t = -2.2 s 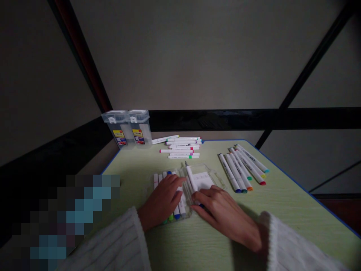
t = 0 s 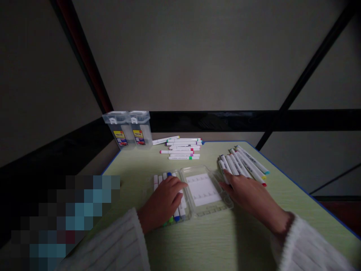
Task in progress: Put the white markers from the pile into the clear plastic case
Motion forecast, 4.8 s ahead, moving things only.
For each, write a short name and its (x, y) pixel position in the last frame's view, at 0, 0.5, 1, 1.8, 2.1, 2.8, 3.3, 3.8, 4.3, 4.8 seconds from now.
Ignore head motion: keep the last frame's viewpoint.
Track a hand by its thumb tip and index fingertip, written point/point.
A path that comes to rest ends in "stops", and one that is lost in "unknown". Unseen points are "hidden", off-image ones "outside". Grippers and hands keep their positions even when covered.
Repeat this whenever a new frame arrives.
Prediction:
left hand: (182, 194)/(190, 189) (182, 194)/(190, 189) (183, 194)/(190, 189) (183, 195)/(190, 190) (183, 194)/(190, 189) (183, 195)/(190, 189) (183, 195)/(190, 190) (183, 195)/(191, 189) (183, 195)/(191, 189) (171, 181)/(172, 173)
right hand: (224, 184)/(225, 176) (224, 183)/(229, 181) (222, 181)/(225, 180) (186, 169)/(187, 157) (187, 170)/(187, 160) (186, 170)/(187, 157) (186, 172)/(188, 165) (185, 170)/(187, 168) (184, 168)/(186, 171) (196, 167)/(188, 168)

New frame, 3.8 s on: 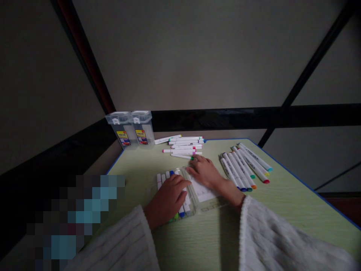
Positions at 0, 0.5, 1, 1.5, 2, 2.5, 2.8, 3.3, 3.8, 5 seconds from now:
white marker with green band: (187, 157) (185, 158) (188, 160) (193, 174) (199, 183) (195, 191) (195, 190) (192, 192) (192, 191) (191, 194)
left hand: (187, 192)/(195, 187) (187, 192)/(194, 187) (174, 179)/(176, 171) (183, 180)/(188, 176) (192, 193)/(195, 182) (196, 204)/(196, 203) (198, 208)/(199, 203) (194, 215)/(199, 205) (200, 215)/(200, 202) (186, 208)/(199, 207)
right hand: (188, 168)/(190, 166) (187, 166)/(189, 169) (199, 165)/(191, 166) (206, 175)/(204, 173) (199, 186)/(195, 175) (196, 195)/(189, 183) (197, 195)/(189, 184) (196, 208)/(188, 190) (191, 220)/(186, 187) (191, 227)/(187, 186)

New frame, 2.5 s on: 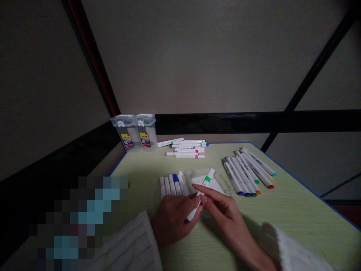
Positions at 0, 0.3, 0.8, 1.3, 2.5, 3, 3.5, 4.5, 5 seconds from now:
white marker with green band: (201, 194) (202, 194) (199, 195) (199, 194) (198, 197) (195, 199) (189, 202) (183, 201) (184, 201)
left hand: (200, 208)/(201, 206) (202, 212)/(204, 207) (199, 219)/(204, 209) (205, 219)/(205, 206) (191, 212)/(204, 211) (181, 185)/(183, 184) (189, 181)/(184, 170) (184, 181)/(181, 174) (184, 181)/(181, 175)
right hand: (200, 199)/(193, 186) (202, 198)/(193, 188) (201, 212)/(193, 193) (196, 224)/(190, 190) (196, 232)/(192, 189) (191, 237)/(185, 194) (190, 242)/(181, 204) (188, 235)/(177, 207) (192, 233)/(178, 208)

